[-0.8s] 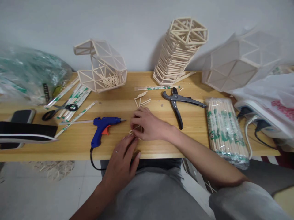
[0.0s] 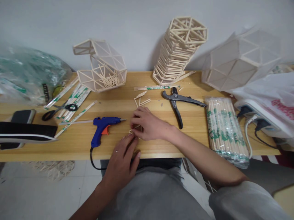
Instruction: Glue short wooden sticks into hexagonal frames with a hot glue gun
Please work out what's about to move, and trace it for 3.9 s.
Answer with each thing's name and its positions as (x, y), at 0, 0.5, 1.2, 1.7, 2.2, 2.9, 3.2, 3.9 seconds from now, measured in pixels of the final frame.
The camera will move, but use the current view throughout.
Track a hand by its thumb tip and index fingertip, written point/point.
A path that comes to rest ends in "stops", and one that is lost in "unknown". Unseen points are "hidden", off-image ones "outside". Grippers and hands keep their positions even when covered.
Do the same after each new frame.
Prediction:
blue hot glue gun: (104, 125) (104, 125) (104, 125) (104, 125) (104, 122) (102, 117) (100, 116) (99, 119)
short wooden stick: (146, 102) (146, 102) (146, 102) hidden hidden (146, 98) (142, 101) (135, 107)
left hand: (137, 152)/(139, 137) (136, 151)/(139, 138) (136, 152)/(139, 138) (134, 152)/(137, 139) (101, 126)/(95, 127) (109, 122)/(103, 125) (107, 119)/(110, 120) (105, 120)/(110, 129)
right hand: (133, 129)/(133, 130) (134, 129)/(133, 130) (135, 128)/(135, 130) (142, 103)/(137, 104) (149, 102)/(142, 104) (147, 98)/(144, 100) (137, 105)/(141, 100) (134, 108)/(139, 106)

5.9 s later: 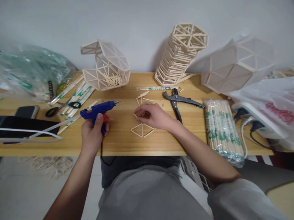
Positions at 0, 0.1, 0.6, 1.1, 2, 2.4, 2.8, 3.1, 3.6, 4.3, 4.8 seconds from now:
blue hot glue gun: (96, 111) (95, 111) (96, 111) (96, 111) (97, 111) (97, 111) (97, 111) (96, 111) (99, 112) (103, 114) (103, 114)
short wooden stick: (148, 100) (148, 100) (148, 100) (148, 100) (148, 100) (147, 100) (146, 101) (148, 98) (140, 105) (136, 110) (136, 110)
left hand: (101, 112)/(108, 118) (101, 112)/(109, 119) (101, 112)/(109, 119) (101, 112)/(109, 119) (103, 111)/(110, 120) (103, 112)/(110, 120) (102, 112)/(109, 119) (102, 112)/(108, 119) (103, 113)/(110, 122) (109, 115)/(110, 125) (111, 115)/(111, 126)
right hand: (138, 118)/(135, 115) (138, 119)/(134, 116) (136, 120)/(134, 119) (136, 119)/(133, 119) (135, 117)/(130, 118) (146, 106)/(139, 103) (150, 101)/(147, 102) (150, 98)/(146, 98) (141, 105)/(139, 107) (138, 110)/(136, 112) (138, 110)/(136, 112)

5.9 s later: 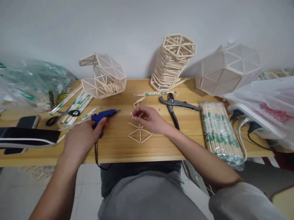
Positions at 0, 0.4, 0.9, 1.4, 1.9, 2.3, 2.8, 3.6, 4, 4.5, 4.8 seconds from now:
short wooden stick: (132, 115) (130, 118) (123, 123) (124, 130) (127, 130) (128, 129) stops
left hand: (106, 119)/(97, 131) (117, 122)/(113, 123) (122, 124)/(121, 123) (116, 128)/(125, 131) (117, 128)/(126, 131) (121, 127)/(130, 129) (127, 129)/(124, 126) (128, 129)/(127, 125) stops
right hand: (132, 118)/(133, 117) (130, 122)/(131, 120) (131, 119)/(130, 118) (130, 123)/(131, 124) (131, 123)/(132, 124) (131, 123)/(132, 124) (130, 130)/(132, 124) (131, 131)/(132, 123) (130, 131)/(131, 123) (131, 124)/(132, 123) (131, 124)/(132, 123)

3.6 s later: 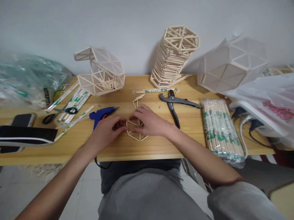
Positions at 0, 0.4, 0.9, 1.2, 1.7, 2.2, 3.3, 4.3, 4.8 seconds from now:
right hand: (130, 129)/(131, 121) (129, 129)/(131, 121) (130, 122)/(131, 121) (130, 122)/(131, 121) (130, 122)/(131, 121) (130, 122)/(131, 121) (131, 123)/(130, 120) stops

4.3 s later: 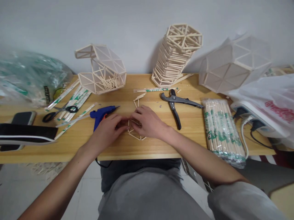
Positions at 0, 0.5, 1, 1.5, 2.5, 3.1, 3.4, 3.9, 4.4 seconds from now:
blue hot glue gun: (100, 113) (100, 113) (100, 113) (101, 115) (104, 119) stops
left hand: (128, 125)/(127, 123) (125, 123)/(124, 122) (107, 119)/(96, 125) (98, 122)/(95, 120) (107, 121)/(106, 130) (107, 122)/(106, 131) (105, 120)/(104, 129) (104, 121)/(99, 123) (126, 132)/(132, 124)
right hand: (132, 123)/(132, 122) (133, 122)/(130, 119) (140, 111)/(135, 111) (137, 113)/(135, 113) (133, 121)/(134, 120) stops

